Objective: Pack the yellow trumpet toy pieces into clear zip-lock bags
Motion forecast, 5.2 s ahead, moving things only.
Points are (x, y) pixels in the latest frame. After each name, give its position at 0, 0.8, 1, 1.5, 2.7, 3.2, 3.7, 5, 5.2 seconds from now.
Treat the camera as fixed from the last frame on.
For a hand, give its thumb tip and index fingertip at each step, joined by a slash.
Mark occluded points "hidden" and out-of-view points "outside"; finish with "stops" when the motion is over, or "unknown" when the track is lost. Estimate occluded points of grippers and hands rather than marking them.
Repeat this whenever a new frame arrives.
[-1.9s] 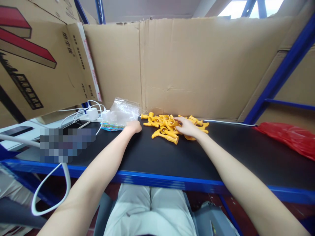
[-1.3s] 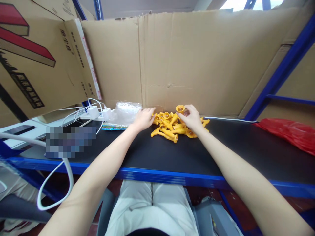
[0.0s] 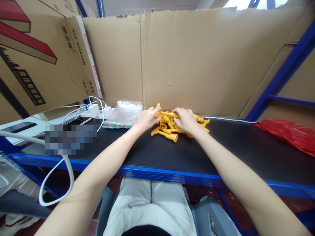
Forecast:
yellow toy trumpet bell: (174, 115) (172, 116) (173, 116) (175, 115) (215, 122) (211, 119) (208, 116) stops
yellow toy trumpet mouthpiece stem: (159, 110) (156, 111) (156, 111) (155, 112) (153, 113) (152, 112) (153, 112) (141, 112) (142, 112)
left hand: (159, 116)/(161, 109) (157, 116)/(158, 110) (156, 116)/(158, 110) (155, 116)/(156, 111) (153, 116)/(153, 111) (152, 116)/(152, 111) (152, 116)/(152, 111) (138, 121)/(142, 117) (138, 123)/(142, 119)
right hand: (173, 118)/(171, 114) (171, 118)/(169, 113) (172, 118)/(169, 113) (175, 118)/(173, 113) (212, 127)/(219, 115) unknown

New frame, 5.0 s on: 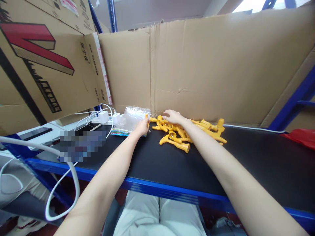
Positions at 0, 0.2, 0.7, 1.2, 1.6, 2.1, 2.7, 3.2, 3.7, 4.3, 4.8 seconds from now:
yellow toy trumpet mouthpiece stem: (149, 119) (150, 119) (147, 115) (153, 112) (152, 112) (152, 111) (160, 108) (154, 121) stops
left hand: (146, 127)/(150, 123) (146, 130)/(150, 126) (147, 121)/(150, 116) (155, 118)/(156, 115) (155, 116)/(156, 113) (156, 116)/(156, 112) (157, 116)/(162, 112) (147, 125)/(155, 121) (153, 128)/(156, 126) (155, 128)/(154, 124) (157, 129)/(159, 125)
right hand: (162, 117)/(163, 113) (164, 124)/(164, 124) (169, 127)/(169, 127) (180, 120)/(180, 123) (185, 127)/(183, 124) (186, 128)/(185, 123) (187, 124)/(186, 127) stops

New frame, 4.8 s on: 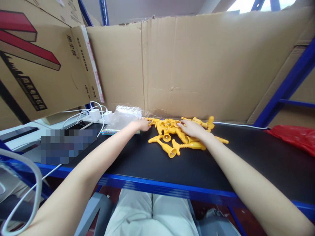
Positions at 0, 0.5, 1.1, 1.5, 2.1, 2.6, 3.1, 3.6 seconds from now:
yellow toy trumpet bell: hidden hidden (159, 121) (174, 111) (171, 116) (172, 116) (171, 117) (171, 119)
yellow toy trumpet mouthpiece stem: hidden hidden (152, 124) (161, 111) (158, 115) (155, 113) (155, 114) (155, 116)
left hand: (150, 127)/(152, 123) (154, 128)/(155, 125) (152, 127)/(151, 127) (161, 115)/(162, 113) (156, 118)/(159, 117) (156, 119)/(160, 117) stops
right hand: (178, 123)/(180, 126) (178, 123)/(180, 126) (178, 124)/(179, 126) (179, 114)/(178, 108) (175, 121)/(170, 116) stops

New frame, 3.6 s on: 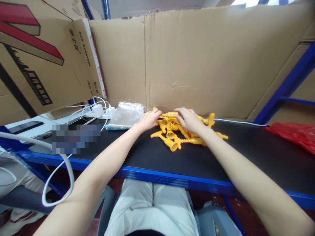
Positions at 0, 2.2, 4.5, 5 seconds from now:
yellow toy trumpet bell: (173, 115) (181, 117) (217, 118) (217, 118)
yellow toy trumpet mouthpiece stem: (157, 112) (151, 113) (149, 115) (149, 115)
left hand: (158, 117)/(161, 115) (147, 121)/(151, 115) (149, 117)/(153, 115) (154, 118)/(158, 113)
right hand: (176, 116)/(173, 111) (184, 119)/(179, 114) unknown

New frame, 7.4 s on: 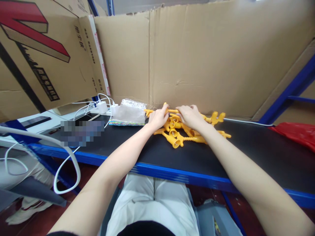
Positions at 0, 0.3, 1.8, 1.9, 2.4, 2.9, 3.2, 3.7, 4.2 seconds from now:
yellow toy trumpet mouthpiece stem: (166, 108) (166, 108) (166, 108) (166, 108) (166, 109) (165, 110) (165, 110) (163, 111) (158, 101)
left hand: (168, 113)/(168, 108) (168, 113)/(168, 108) (167, 114)/(167, 108) (167, 114)/(167, 108) (166, 114)/(166, 108) (166, 114)/(166, 109) (165, 114)/(165, 110) (162, 115)/(163, 112) (155, 104)/(159, 101)
right hand: (178, 113)/(176, 111) (178, 113)/(177, 110) (179, 114)/(176, 110) (179, 113)/(176, 110) (178, 114)/(177, 110) (178, 115)/(177, 111) (180, 115)/(178, 112) (179, 114)/(178, 110) (183, 113)/(183, 109)

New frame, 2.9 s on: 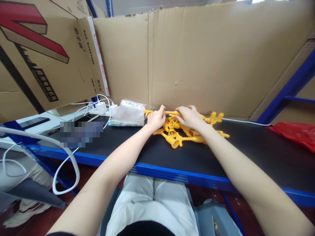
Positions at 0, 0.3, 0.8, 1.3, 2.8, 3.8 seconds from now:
yellow toy trumpet bell: (178, 113) (179, 114) (179, 113) (183, 112) (222, 110) (225, 119)
yellow toy trumpet mouthpiece stem: (164, 110) (164, 111) (162, 111) (157, 101) (157, 115) (156, 115)
left hand: (165, 115)/(165, 110) (164, 115)/(164, 110) (162, 115)/(163, 112) (154, 105)/(158, 101) (158, 116)/(161, 114) (154, 116)/(158, 113)
right hand: (177, 116)/(176, 112) (179, 116)/(177, 112) (178, 115)/(177, 111) (182, 113)/(182, 110) (222, 106)/(226, 106) (220, 126)/(220, 125)

